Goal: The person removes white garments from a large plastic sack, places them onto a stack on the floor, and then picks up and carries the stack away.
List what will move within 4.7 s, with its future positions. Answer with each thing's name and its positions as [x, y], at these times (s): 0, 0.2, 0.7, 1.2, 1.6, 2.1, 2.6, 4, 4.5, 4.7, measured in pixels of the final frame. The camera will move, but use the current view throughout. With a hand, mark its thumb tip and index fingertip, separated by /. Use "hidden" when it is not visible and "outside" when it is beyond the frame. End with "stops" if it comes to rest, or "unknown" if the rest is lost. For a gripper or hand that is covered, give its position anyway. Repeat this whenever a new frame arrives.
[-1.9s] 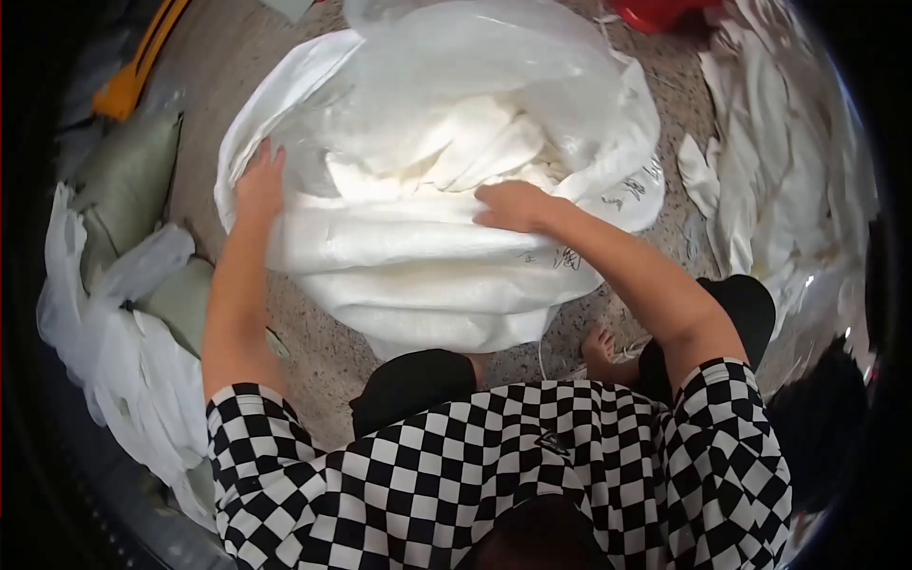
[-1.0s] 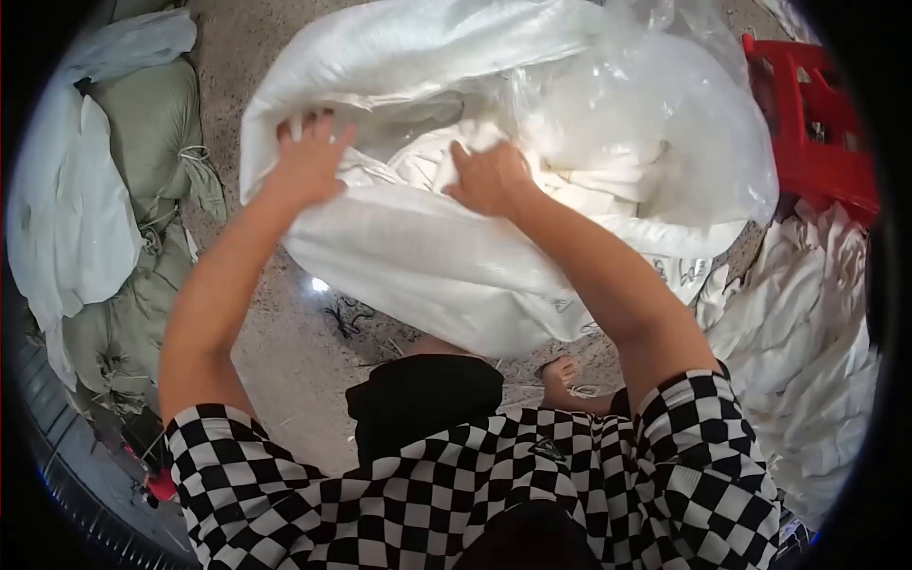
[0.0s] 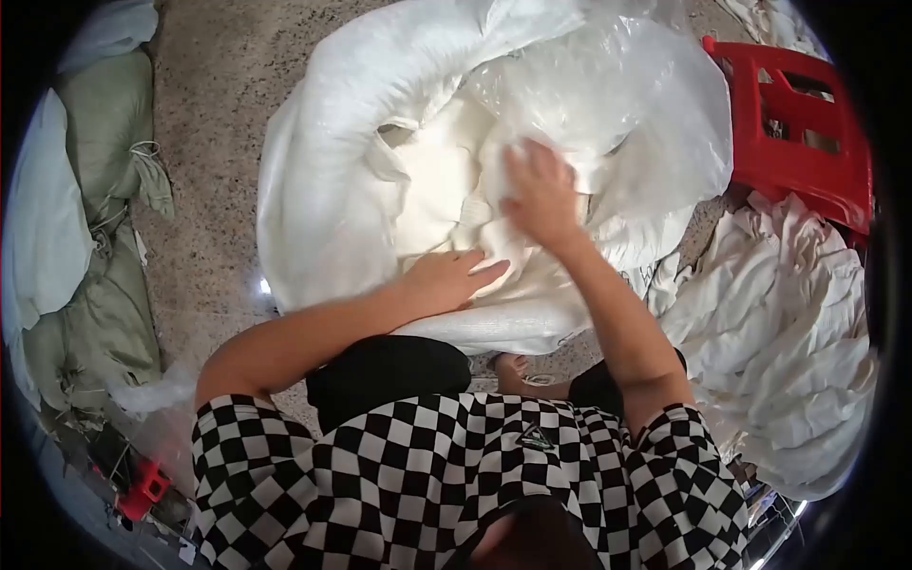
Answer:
white knit garment: [484, 199] [502, 209] [496, 196] [496, 184] [478, 183] [466, 175] [472, 183] [611, 263] [672, 284] [678, 350]
left hand: [467, 299]/[501, 256] [467, 298]/[503, 261] [494, 217]/[486, 213] [475, 201]/[479, 187] [456, 207]/[457, 189] [425, 170]/[417, 150] [419, 210]/[405, 194] [462, 227]/[477, 201] [398, 259]/[396, 206] [398, 265]/[399, 200]
right hand: [513, 193]/[511, 151] [567, 203]/[573, 189] [512, 200]/[520, 188] [494, 179]/[507, 167] [474, 175]/[483, 175] [474, 170]/[475, 166] [502, 196]/[503, 184] [729, 358]/[723, 315] [814, 430]/[818, 402] unknown

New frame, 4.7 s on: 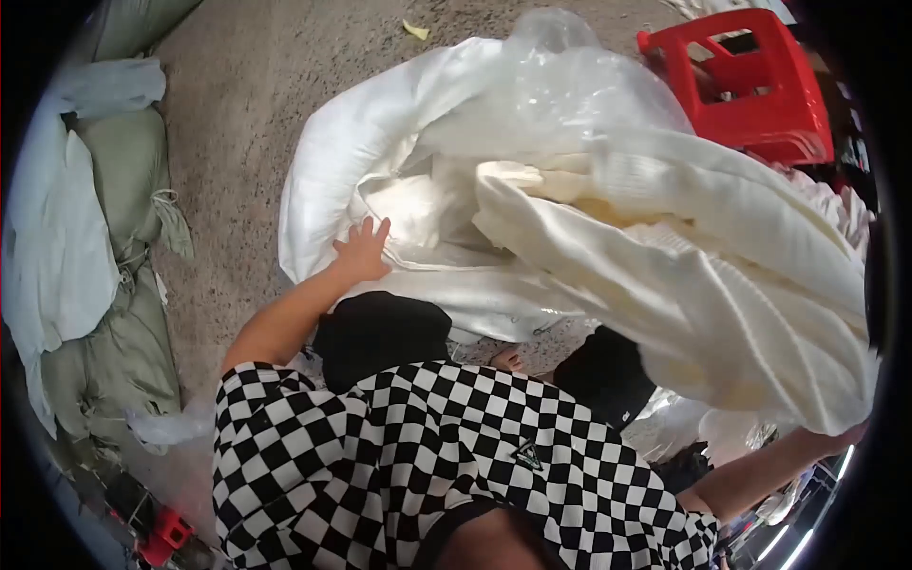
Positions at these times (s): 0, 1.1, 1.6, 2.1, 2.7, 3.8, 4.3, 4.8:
large white plastic sack with clear liner: [449, 178] [508, 185] [508, 159] [489, 125] [476, 155] [476, 155] [476, 155] [486, 163]
white knit garment: [643, 305] [680, 488] [649, 175] stops
white knit garment: [406, 211] [406, 211] [406, 211] [406, 211] [507, 148] [533, 210] [539, 193] [697, 312]
left hand: [390, 272]/[386, 220] [510, 171]/[497, 153] [581, 107]/[571, 105] [516, 6]/outside [488, 136]/[495, 119] [453, 258]/[468, 241] [535, 151]/[546, 146] [484, 210]/[488, 187]

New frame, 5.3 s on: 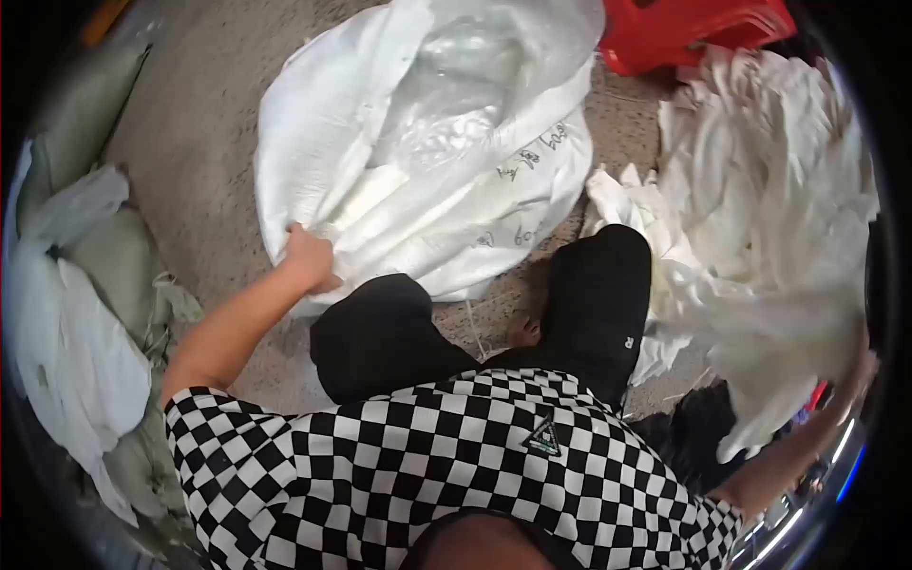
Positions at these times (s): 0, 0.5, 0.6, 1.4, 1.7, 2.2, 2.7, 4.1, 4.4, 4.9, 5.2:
large white plastic sack with clear liner: [428, 157] [415, 195] [416, 202] [386, 204] [370, 182] [430, 113] stops
white knit garment: [770, 349] [617, 220] [617, 220] [617, 220] [617, 220] [617, 220] [617, 220] [617, 220] [617, 220] hidden hidden
white knit garment: [368, 199] [368, 199] [368, 199] [365, 145] [536, 120] [518, 166] [610, 177] [787, 220] [762, 358] [648, 261] [602, 262]
stack of white garments: [641, 242] [641, 242] [641, 242] [641, 242] [641, 242] [641, 242] [641, 242] [641, 242] [641, 242] [656, 268] [596, 262]
left hand: [344, 282]/[323, 250] [349, 323]/[342, 309] [353, 327]/[349, 314] [322, 304]/[296, 255] [302, 276]/[273, 241] [419, 187]/[413, 164] [512, 147]/[519, 140] [795, 218]/[796, 221] [730, 288]/[729, 301] [616, 299]/[608, 288] [572, 275]/[564, 279]
right hand: [841, 320]/[855, 306] [412, 297]/[416, 292] [415, 303]/[418, 298] [449, 129]/[439, 122] [636, 181]/[619, 148] [582, 269]/[586, 252] [730, 243]/[723, 229] [738, 223]/[736, 195] [825, 417]/[826, 394] [691, 290]/[692, 288] [631, 292]/[629, 287]

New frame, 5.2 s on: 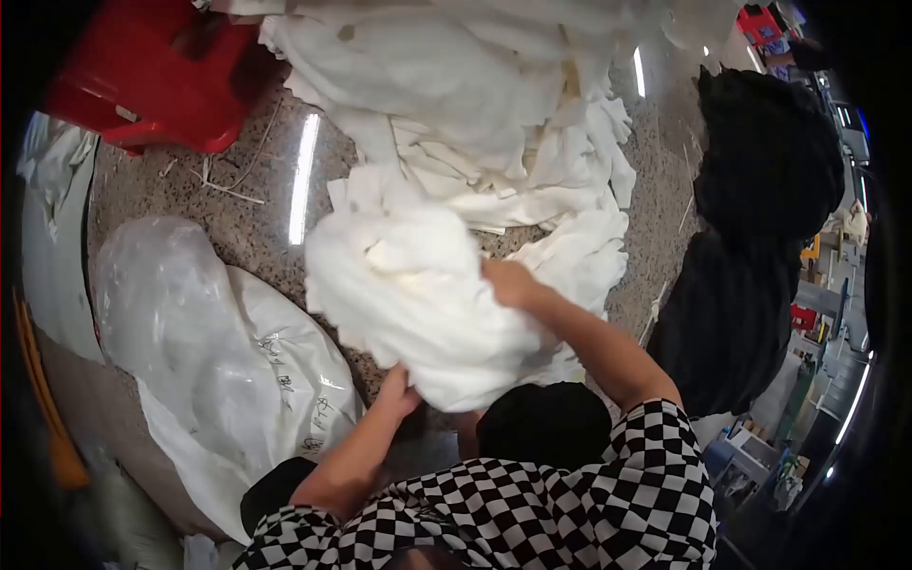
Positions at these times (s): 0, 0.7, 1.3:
white knit garment: [420, 299] [399, 319] [360, 420]
stack of white garments: [420, 299] [400, 323] hidden
left hand: [411, 350]/[421, 345] [385, 366]/[407, 356] outside
right hand: [485, 275]/[480, 269] [456, 269]/[466, 256] [435, 369]/[444, 331]

